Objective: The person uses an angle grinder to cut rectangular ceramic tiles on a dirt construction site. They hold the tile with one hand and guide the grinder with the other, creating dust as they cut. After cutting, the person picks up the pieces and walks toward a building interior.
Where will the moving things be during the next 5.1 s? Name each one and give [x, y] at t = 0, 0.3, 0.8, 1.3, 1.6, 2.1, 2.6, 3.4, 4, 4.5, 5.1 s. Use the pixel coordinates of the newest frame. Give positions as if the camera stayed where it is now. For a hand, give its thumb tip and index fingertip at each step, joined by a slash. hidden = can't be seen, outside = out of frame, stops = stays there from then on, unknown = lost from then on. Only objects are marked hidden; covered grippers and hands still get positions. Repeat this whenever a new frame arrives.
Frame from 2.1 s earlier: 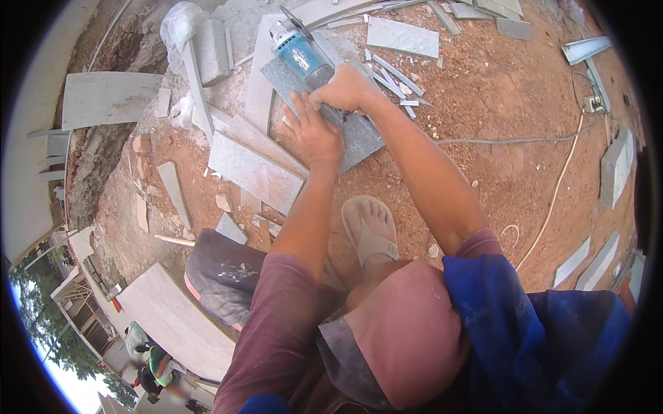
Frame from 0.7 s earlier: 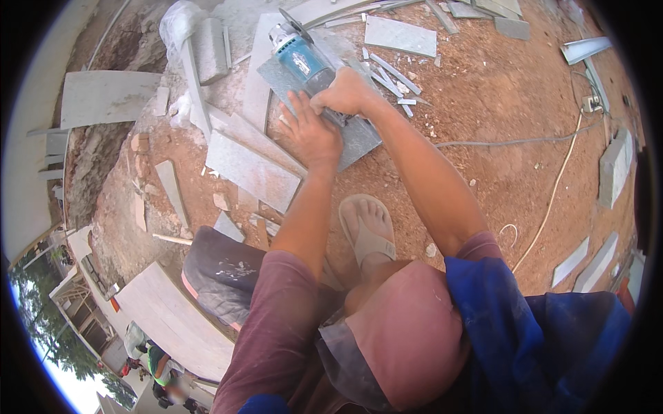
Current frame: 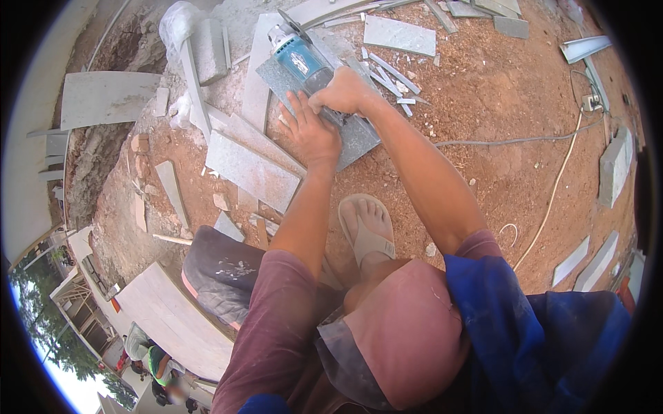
teal angle grinder: [300, 60] [301, 62] [302, 64] [306, 66] [306, 67] [306, 67] [310, 72] [311, 75] [312, 76] [315, 76] [317, 81]
right hand: [319, 105]/[332, 99] [318, 108]/[335, 100] [319, 109]/[333, 101] [324, 113]/[338, 106] [326, 115]/[340, 108] [325, 114]/[338, 108] [330, 120]/[342, 114] [333, 123]/[347, 120] stops

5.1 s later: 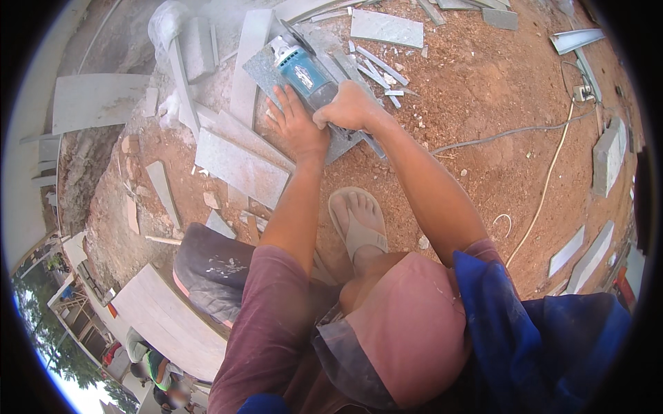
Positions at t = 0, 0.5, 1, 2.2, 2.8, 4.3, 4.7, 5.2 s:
teal angle grinder: [304, 75] [305, 77] [309, 81] [313, 84] [316, 88] [322, 94] stops
left hand: [319, 111]/[286, 86] [322, 111]/[285, 86] [313, 108]/[284, 86] [305, 107]/[285, 85] stops
right hand: [323, 121]/[338, 115] [325, 123]/[340, 117] [328, 130]/[342, 121] [331, 131]/[345, 124] [334, 136]/[348, 128] [338, 140]/[354, 138] [339, 141]/[353, 136] [342, 146]/[356, 141]

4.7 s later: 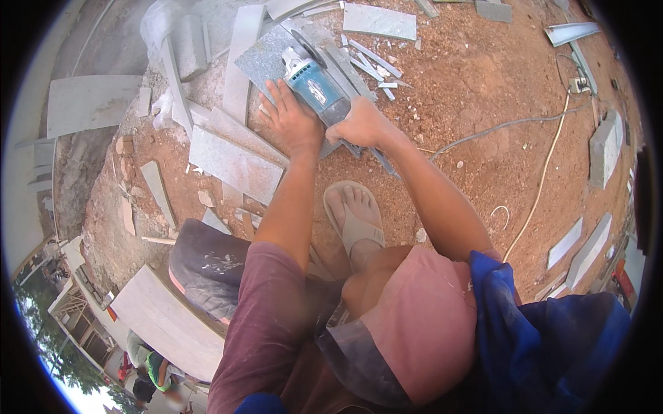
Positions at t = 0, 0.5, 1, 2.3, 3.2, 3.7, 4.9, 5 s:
teal angle grinder: [315, 89] [317, 91] [321, 96] [325, 101] [328, 105] [330, 108] [336, 114] [336, 115]
right hand: [333, 135]/[347, 130] [336, 139]/[350, 134] [340, 143]/[352, 135] [346, 150]/[354, 140] [347, 152]/[359, 145] [352, 155]/[357, 143] [354, 163]/[366, 155] [355, 163]/[366, 155]

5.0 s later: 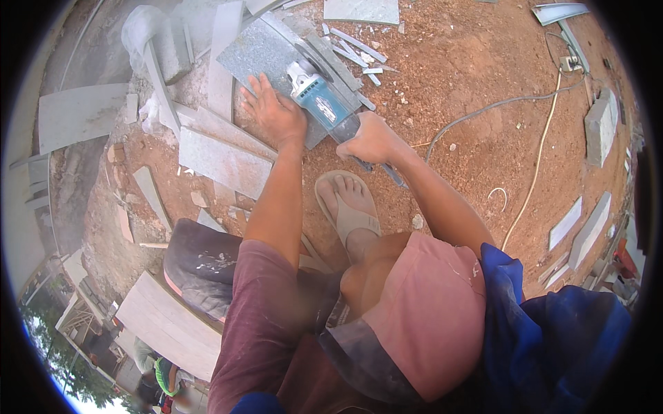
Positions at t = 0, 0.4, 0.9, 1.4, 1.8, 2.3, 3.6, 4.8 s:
teal angle grinder: [322, 105] [326, 107] [327, 109] [330, 111] [330, 113] [333, 117] [341, 126] [345, 133]
right hand: [344, 152]/[355, 143] [347, 154]/[359, 146] [347, 157]/[361, 149] [350, 160]/[364, 154] [351, 160]/[364, 151] [354, 164]/[366, 158] [358, 170]/[369, 162] [363, 178]/[374, 171]

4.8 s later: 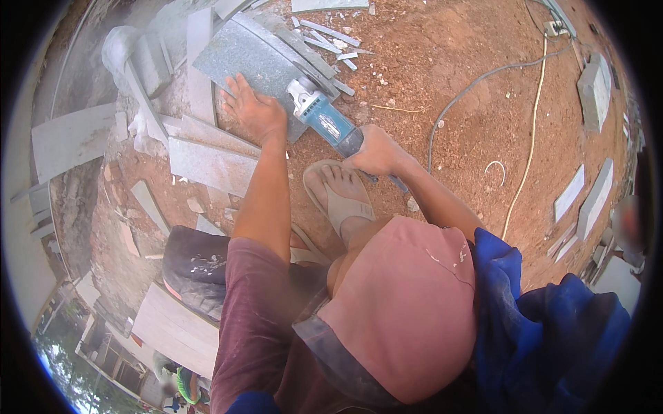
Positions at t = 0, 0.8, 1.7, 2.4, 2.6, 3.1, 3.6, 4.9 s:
teal angle grinder: [327, 122] [333, 127] [334, 127] [335, 130] [336, 132] [337, 132] [325, 125] [363, 152]
right hand: [350, 165]/[362, 156] [354, 171]/[364, 162] [354, 171]/[363, 158] [354, 173]/[364, 159] [355, 175]/[365, 164] [355, 175]/[363, 162] [343, 167]/[353, 147] [376, 194]/[380, 174]

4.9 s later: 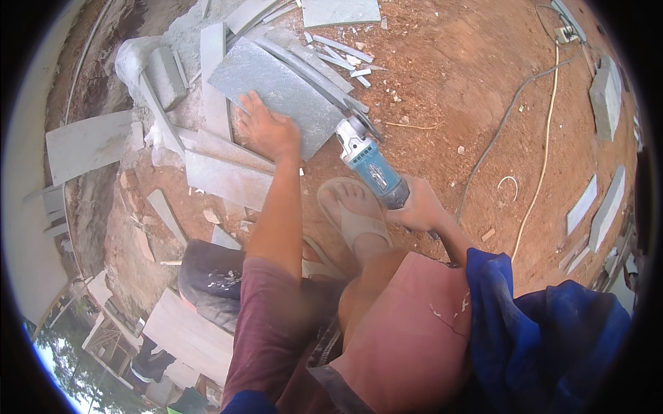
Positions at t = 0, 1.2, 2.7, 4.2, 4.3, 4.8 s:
teal angle grinder: [374, 170] [389, 53] [437, 50] [429, 50] stops
left hand: [266, 111]/[249, 92] [384, 135]/[390, 135] [306, 120]/[260, 101] [305, 119]/[261, 101] [306, 119]/[261, 101] [303, 129]/[260, 144]
right hand: [387, 212]/[391, 191] [373, 98]/[381, 92] [427, 79]/[458, 82] [423, 80]/[454, 77] [424, 80]/[455, 77] [413, 105]/[438, 95]

